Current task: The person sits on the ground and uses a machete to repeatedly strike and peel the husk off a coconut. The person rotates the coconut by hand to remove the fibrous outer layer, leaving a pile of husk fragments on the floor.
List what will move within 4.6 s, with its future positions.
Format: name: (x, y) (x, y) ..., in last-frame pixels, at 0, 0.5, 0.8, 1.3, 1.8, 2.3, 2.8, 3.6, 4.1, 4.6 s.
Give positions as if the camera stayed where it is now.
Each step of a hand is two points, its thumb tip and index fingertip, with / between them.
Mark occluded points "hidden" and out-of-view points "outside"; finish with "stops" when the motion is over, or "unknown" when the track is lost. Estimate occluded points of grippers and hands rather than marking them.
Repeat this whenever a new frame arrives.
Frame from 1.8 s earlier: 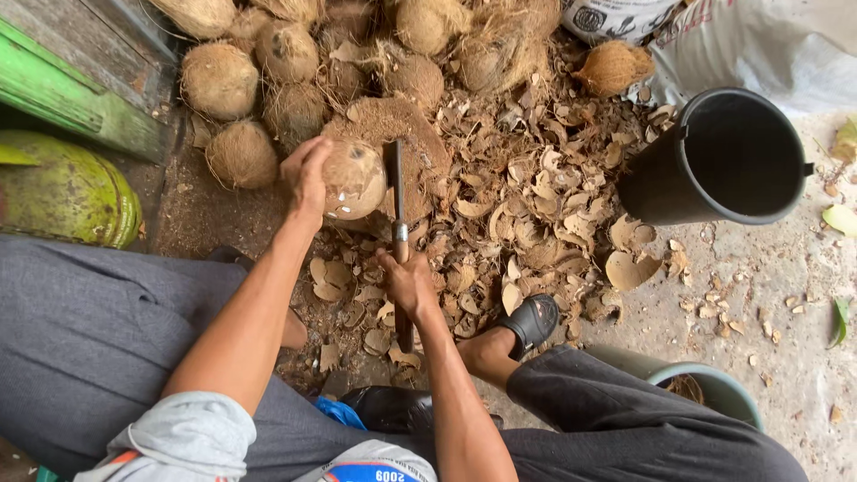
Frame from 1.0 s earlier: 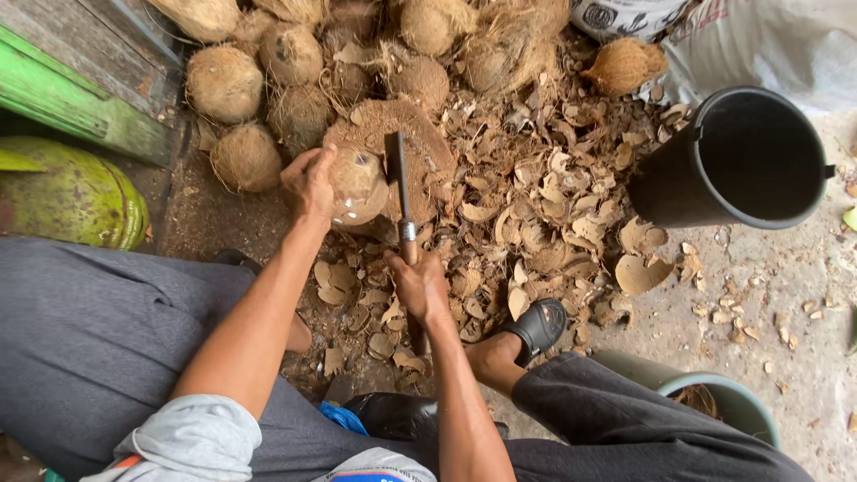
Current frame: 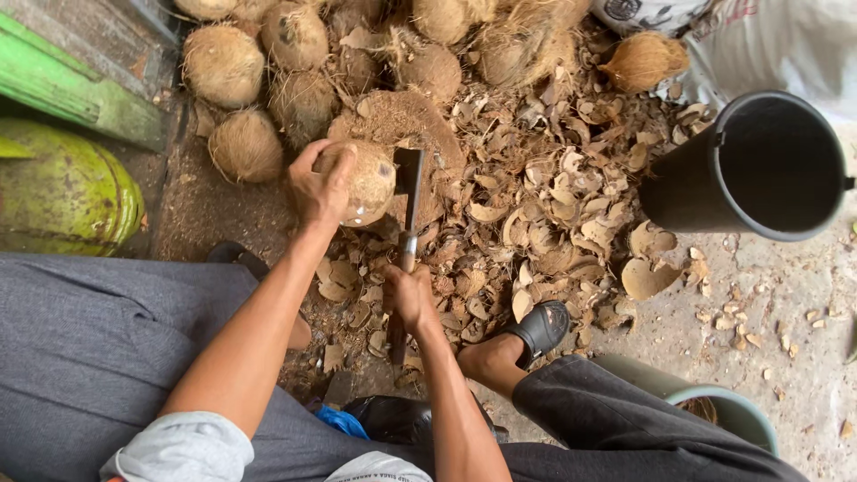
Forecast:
pale round coconut: (356, 182) (365, 180) (356, 179) (369, 188) (375, 190) (374, 185) (378, 184) (385, 183) (388, 195) (381, 193)
wooden-handled machete: (407, 245) (451, 224) (405, 244) (425, 254) (449, 237) (465, 230) (446, 243) (432, 242) (439, 248) (425, 248)
left hand: (341, 145)/(337, 150) (341, 146)/(339, 150) (338, 149)/(336, 154) (371, 144)/(356, 150) (381, 145)/(365, 145) (378, 146)/(369, 150) (385, 146)/(373, 148) (388, 144)/(379, 153) stops
right hand: (386, 257)/(389, 271) (401, 243)/(398, 257) (384, 269)/(387, 280) (402, 274)/(406, 289) (420, 255)/(424, 273) (417, 249)/(419, 272) (409, 248)/(416, 268) (416, 260)/(416, 277) (414, 259)/(415, 274) (406, 263)/(415, 271)

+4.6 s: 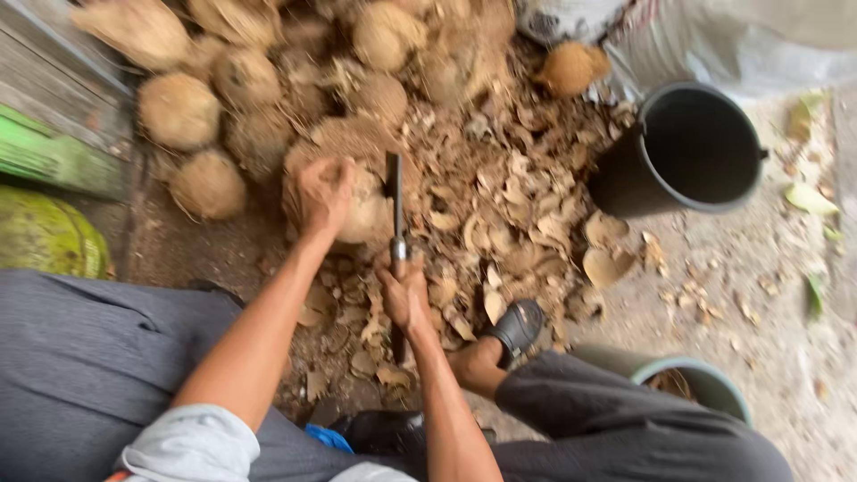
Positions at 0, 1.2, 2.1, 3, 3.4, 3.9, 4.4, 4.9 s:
pale round coconut: (352, 202) (355, 197) (338, 173) (341, 180) (342, 193) (341, 186) (336, 198) (350, 200)
wooden-handled machete: (399, 249) (403, 251) (406, 241) (395, 244) (387, 250) (404, 231) (450, 238) (419, 257)
left hand: (355, 160)/(347, 165) (354, 154)/(345, 162) (355, 156)/(332, 139) (347, 157)/(316, 151) (341, 171)/(302, 170) (343, 165)/(311, 156) (333, 166)/(308, 169) (351, 160)/(342, 162)
right hand: (383, 265)/(392, 272) (382, 261)/(382, 278) (387, 264)/(397, 275) (382, 264)/(380, 272) (376, 277)/(376, 286) (387, 251)/(389, 266) (426, 252)/(428, 262) (408, 265)/(412, 270)

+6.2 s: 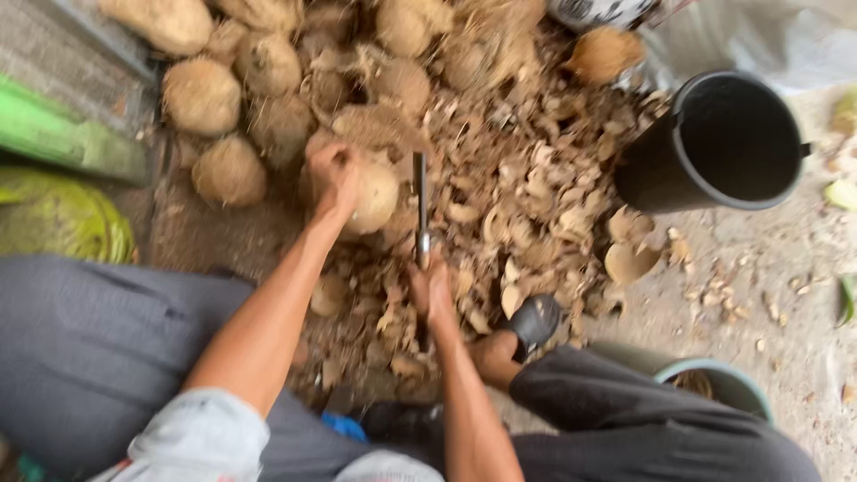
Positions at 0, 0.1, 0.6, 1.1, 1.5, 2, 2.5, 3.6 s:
pale round coconut: (362, 193) (366, 189) (354, 193) (356, 174) (356, 194) (347, 206) (343, 185) (350, 197)
wooden-handled machete: (423, 244) (429, 227) (410, 237) (425, 207) (422, 226) (404, 239) stops
left hand: (356, 146)/(357, 150) (350, 150)/(353, 155) (347, 152)/(341, 157) (346, 147)/(350, 155) (344, 157)/(353, 167) (343, 156)/(341, 163) (330, 145)/(307, 152) (365, 170)/(338, 160)
right hand: (408, 250)/(409, 253) (410, 247)/(414, 258) (393, 250)/(399, 268) (400, 239)/(401, 251) (397, 244)/(400, 266) (388, 245)/(396, 267) (391, 263)/(393, 274) (399, 257)/(397, 275)

